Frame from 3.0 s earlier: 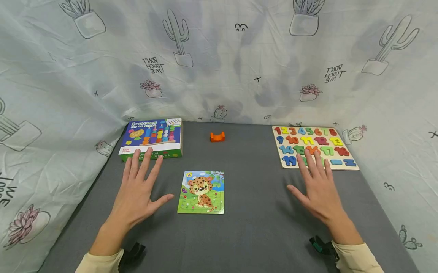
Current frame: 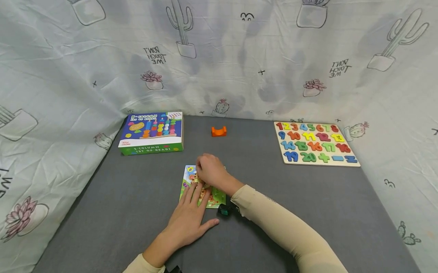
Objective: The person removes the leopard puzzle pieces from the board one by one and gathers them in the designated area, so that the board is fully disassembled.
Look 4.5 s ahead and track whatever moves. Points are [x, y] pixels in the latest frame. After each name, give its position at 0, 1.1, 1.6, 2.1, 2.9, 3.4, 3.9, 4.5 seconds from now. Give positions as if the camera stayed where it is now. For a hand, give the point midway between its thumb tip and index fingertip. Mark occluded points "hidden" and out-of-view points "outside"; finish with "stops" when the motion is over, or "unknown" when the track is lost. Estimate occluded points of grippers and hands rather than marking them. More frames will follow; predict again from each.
right hand: [195, 169] [195, 168] [213, 164] [209, 169] [195, 173] [194, 179] [196, 170] [197, 170]

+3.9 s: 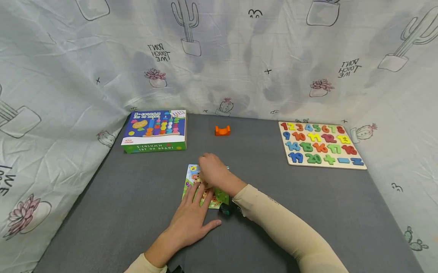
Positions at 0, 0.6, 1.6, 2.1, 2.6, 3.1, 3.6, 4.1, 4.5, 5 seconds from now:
leopard ear and bee puzzle piece: [195, 171] [195, 171] [195, 171] [196, 171] [195, 168] [199, 167] [218, 162] [237, 162] [242, 162] [241, 163]
right hand: [200, 170] [200, 170] [194, 169] [195, 170] [196, 167] [200, 164] [219, 159] [237, 159] [242, 160] [241, 159]

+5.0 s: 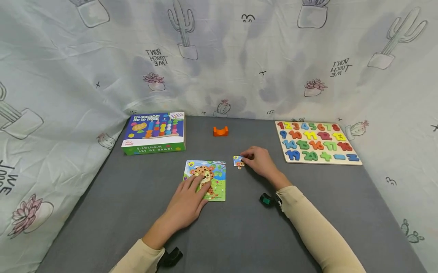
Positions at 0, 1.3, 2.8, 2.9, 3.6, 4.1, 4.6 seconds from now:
right hand: [239, 158] [213, 161] [194, 165] stops

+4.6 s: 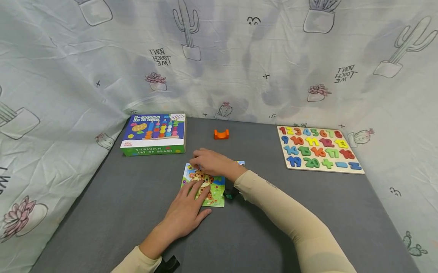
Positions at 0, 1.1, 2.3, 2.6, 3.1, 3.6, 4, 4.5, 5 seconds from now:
leopard forehead puzzle piece: [203, 171] [202, 170] [207, 164] [224, 157] [251, 158] [259, 166] stops
right hand: [195, 168] [197, 170] [208, 166] [225, 159] [251, 159] [261, 168] [262, 169] [261, 166] [244, 161]

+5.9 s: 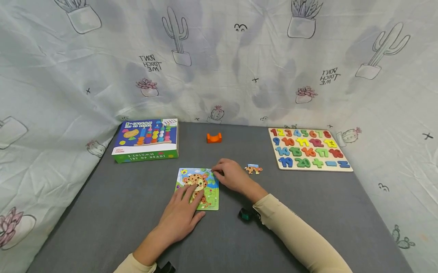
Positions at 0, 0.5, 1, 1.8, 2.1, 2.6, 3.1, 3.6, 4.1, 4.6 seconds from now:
blue-green corner puzzle piece: [211, 176] [211, 176] [211, 176] [212, 175] [212, 175] [212, 175] [231, 167] [256, 165] [271, 166] [270, 171]
right hand: [210, 173] [209, 175] [209, 172] [207, 177] [208, 176] [212, 174] [231, 168] [256, 166] [271, 166] [271, 170]

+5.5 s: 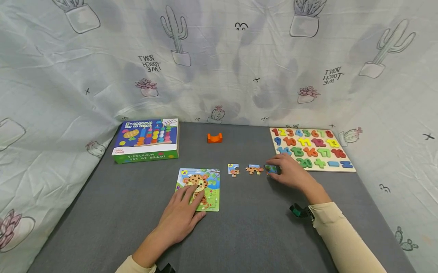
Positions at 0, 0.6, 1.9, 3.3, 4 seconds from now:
grass and pond edge puzzle piece: [211, 189] [211, 189] [211, 188] [210, 187] [231, 173]
left hand: [203, 203] [202, 204] [204, 210] stops
right hand: [267, 170] [234, 177] [211, 191] [210, 187] [234, 177]

